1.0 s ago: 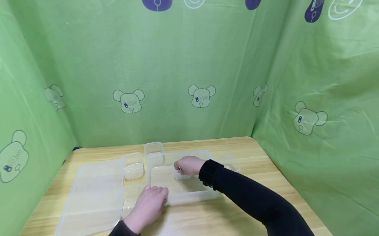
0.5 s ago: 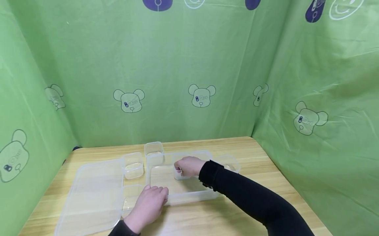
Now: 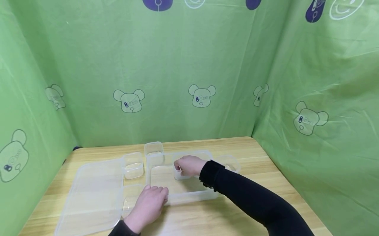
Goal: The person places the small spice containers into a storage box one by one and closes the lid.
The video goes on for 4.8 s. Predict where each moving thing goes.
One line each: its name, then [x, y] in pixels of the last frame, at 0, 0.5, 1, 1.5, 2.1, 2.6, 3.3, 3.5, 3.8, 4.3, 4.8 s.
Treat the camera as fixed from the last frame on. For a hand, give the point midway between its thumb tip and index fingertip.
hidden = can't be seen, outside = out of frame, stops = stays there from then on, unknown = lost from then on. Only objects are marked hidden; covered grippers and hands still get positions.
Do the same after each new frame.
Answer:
right hand: [191, 172] [192, 168] [199, 166] [211, 163] [225, 161] [233, 165] [238, 172] [238, 172] [238, 172] [238, 171] [239, 168]

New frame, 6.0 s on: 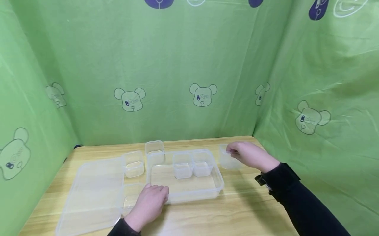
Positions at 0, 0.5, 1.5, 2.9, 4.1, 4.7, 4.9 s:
small clear plastic container: [230, 157] [226, 154] [213, 161] [208, 178] [208, 183] stops
right hand: [238, 153] [234, 153] [222, 162] [217, 178] [216, 185] stops

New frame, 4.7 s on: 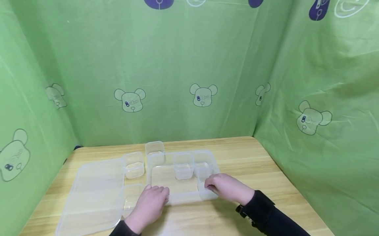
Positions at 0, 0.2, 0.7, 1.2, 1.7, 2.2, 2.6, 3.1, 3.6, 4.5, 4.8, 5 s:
left hand: [177, 198] [177, 198] [177, 198] [177, 198] [177, 198] [177, 198] [177, 198] [177, 199] [179, 199] [164, 190] [156, 189] [155, 192]
right hand: [216, 187] [217, 187] [217, 188] [218, 188] [217, 186] [218, 178] [219, 170] stops

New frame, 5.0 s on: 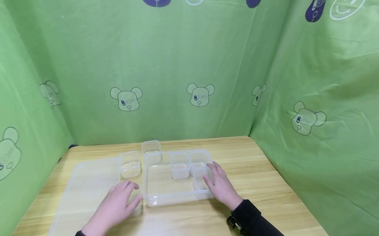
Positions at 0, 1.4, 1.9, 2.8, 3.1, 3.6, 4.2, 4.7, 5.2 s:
small clear plastic container: [131, 200] [129, 200] [125, 193] [130, 168] [141, 163] [154, 162] [156, 167] [157, 169] [158, 171]
left hand: [151, 192] [143, 209] [141, 199] [148, 171] [159, 167] [170, 166] [171, 168] [170, 171] [171, 174]

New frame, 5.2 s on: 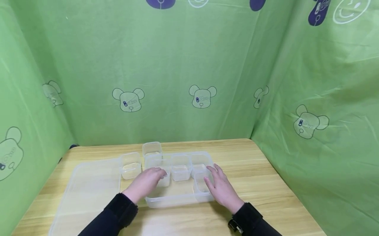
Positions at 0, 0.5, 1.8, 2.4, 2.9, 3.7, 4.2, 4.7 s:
left hand: [172, 175] [172, 177] [173, 172] [173, 173] [165, 168] [146, 167] [146, 169] [146, 170]

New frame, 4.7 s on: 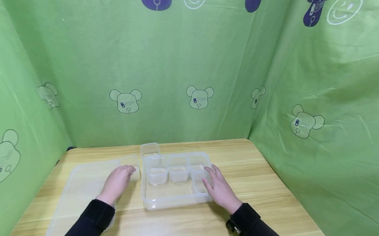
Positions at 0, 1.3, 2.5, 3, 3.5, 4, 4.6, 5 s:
small clear plastic container: [129, 168] [127, 173] [170, 171] [177, 178] [178, 184] [179, 186] stops
left hand: [144, 171] [141, 170] [180, 173] [188, 178] [193, 183] [195, 186] [196, 188] [196, 189]

